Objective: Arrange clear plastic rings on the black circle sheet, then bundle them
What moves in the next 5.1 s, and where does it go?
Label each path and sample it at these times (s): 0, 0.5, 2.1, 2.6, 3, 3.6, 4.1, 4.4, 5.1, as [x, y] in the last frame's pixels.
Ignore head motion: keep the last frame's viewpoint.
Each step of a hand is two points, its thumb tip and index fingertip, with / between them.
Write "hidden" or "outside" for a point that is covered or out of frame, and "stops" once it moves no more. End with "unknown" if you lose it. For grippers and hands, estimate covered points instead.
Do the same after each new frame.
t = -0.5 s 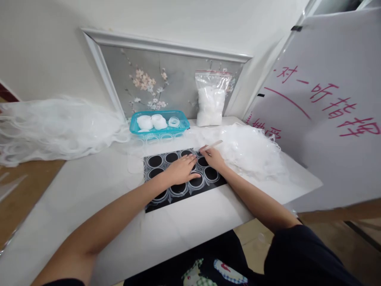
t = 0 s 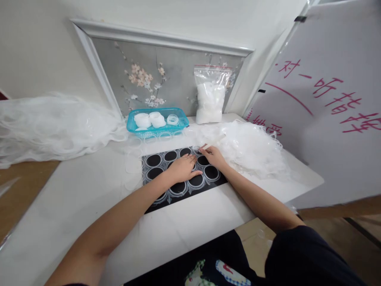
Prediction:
thin pale stick tool: [206, 146] hidden [223, 124] [200, 145] [209, 139] [214, 136] [160, 172] [159, 177] [158, 195]
left hand: [202, 173]/[197, 159] [202, 173]/[197, 159] [200, 174]/[196, 159] [147, 185]/[146, 169] [141, 171]/[139, 163] [136, 168]/[135, 163] [147, 237]/[145, 209] [150, 229]/[145, 206] [142, 220]/[140, 208]

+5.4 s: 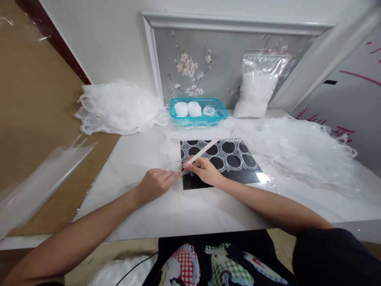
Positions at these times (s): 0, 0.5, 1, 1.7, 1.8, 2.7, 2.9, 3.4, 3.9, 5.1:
thin pale stick tool: [201, 153] [195, 161] [220, 152] [218, 165] [219, 169] [229, 129] [229, 149] [225, 147] [264, 133] [241, 162]
bunch of clear plastic rings: hidden hidden hidden hidden hidden [212, 147] [206, 162] [209, 164] [234, 146] hidden
left hand: [173, 176]/[178, 176] [176, 177]/[179, 178] [191, 190]/[190, 178] [200, 196]/[194, 177] [200, 196]/[195, 176] [199, 197]/[195, 178] [200, 185]/[198, 173] [200, 165]/[201, 167] [197, 173]/[195, 173] [219, 199]/[214, 183]
right hand: [183, 165]/[183, 169] [182, 168]/[181, 171] [201, 161]/[201, 165] [200, 172]/[197, 175] [200, 173]/[196, 175] [212, 136]/[210, 143] [211, 157]/[209, 159] [205, 160]/[203, 163] [238, 137]/[235, 141] [222, 170]/[219, 172]

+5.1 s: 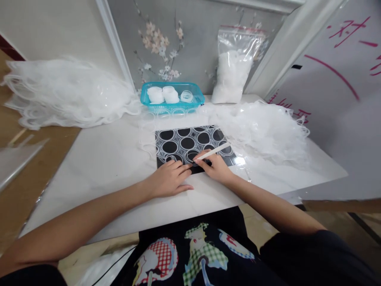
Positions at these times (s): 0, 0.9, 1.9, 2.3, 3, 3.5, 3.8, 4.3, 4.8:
thin pale stick tool: [213, 151] [244, 120] [222, 148] [214, 168] [246, 136] [244, 139] [244, 138] [252, 111] [234, 116]
bunch of clear plastic rings: hidden [222, 138] hidden hidden hidden hidden hidden [251, 118] [210, 123]
left hand: [193, 189]/[190, 173] [192, 194]/[189, 170] [215, 177]/[206, 166] [216, 185]/[205, 166] [226, 170]/[219, 158] [225, 170]/[218, 158] [225, 170]/[218, 159] [225, 171]/[217, 159] [174, 169]/[167, 167]
right hand: [196, 160]/[193, 162] [223, 123]/[219, 127] [212, 152]/[209, 154] [211, 156]/[206, 157] [227, 143]/[222, 146] [226, 145]/[221, 148] [226, 144]/[222, 147] [243, 116]/[237, 118] [216, 115]/[216, 117]

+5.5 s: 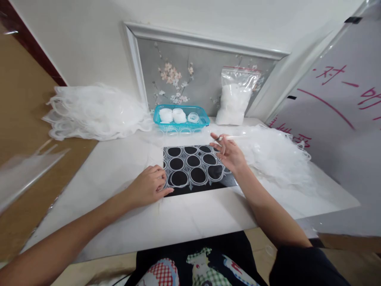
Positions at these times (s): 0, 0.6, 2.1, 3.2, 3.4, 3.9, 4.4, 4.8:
thin pale stick tool: [229, 138] [177, 154] [183, 172] [207, 145] [195, 156] [194, 158] [190, 173] [213, 126]
bunch of clear plastic rings: [221, 147] hidden hidden [194, 161] [188, 171] hidden hidden hidden
left hand: [173, 190]/[157, 194] [171, 196]/[162, 184] [173, 195]/[165, 185] [174, 190]/[173, 177] stops
right hand: [223, 136]/[221, 137] [165, 167]/[165, 168] [169, 175]/[161, 177] [194, 145]/[190, 146] [178, 162]/[177, 164] [176, 168]/[176, 170] [177, 175]/[173, 175] [197, 128]/[196, 130]

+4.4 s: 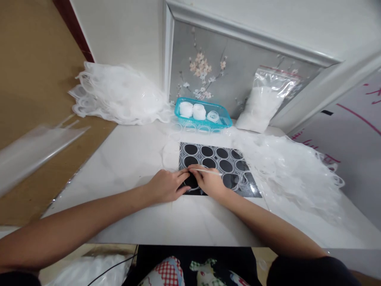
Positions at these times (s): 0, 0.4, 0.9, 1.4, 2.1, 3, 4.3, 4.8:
thin pale stick tool: [205, 172] [240, 127] [232, 150] [221, 155] [220, 154] [246, 149] [227, 154] [223, 159]
bunch of clear plastic rings: hidden hidden hidden [208, 169] [209, 171] [234, 161] hidden hidden
left hand: [188, 187]/[189, 174] [186, 187]/[188, 175] [193, 164]/[193, 155] [193, 153]/[178, 132] [184, 147]/[155, 131] [212, 177]/[208, 174] [207, 185]/[204, 174] [205, 184]/[202, 174]
right hand: [192, 171]/[187, 171] [223, 126]/[219, 128] [216, 152]/[211, 155] [207, 161]/[202, 163] [206, 164]/[205, 169] [248, 152]/[245, 153] [211, 162]/[209, 164] [210, 163]/[206, 164]

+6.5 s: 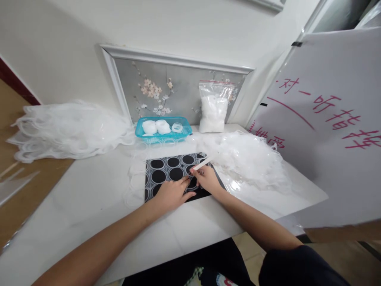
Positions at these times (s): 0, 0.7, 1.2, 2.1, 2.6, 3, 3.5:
thin pale stick tool: [203, 163] [202, 169] [224, 142] [225, 156] [216, 163] [213, 165] [251, 124]
left hand: [194, 193]/[191, 180] [195, 197]/[191, 180] [196, 190]/[192, 177] [218, 188]/[214, 182] [214, 190]/[207, 175] [214, 190]/[207, 175] [216, 194]/[208, 180]
right hand: [191, 169]/[191, 173] [192, 175]/[190, 177] [218, 136]/[216, 140] [218, 157]/[215, 160] [208, 165]/[205, 167] [208, 167]/[205, 170] [229, 127]/[225, 130]

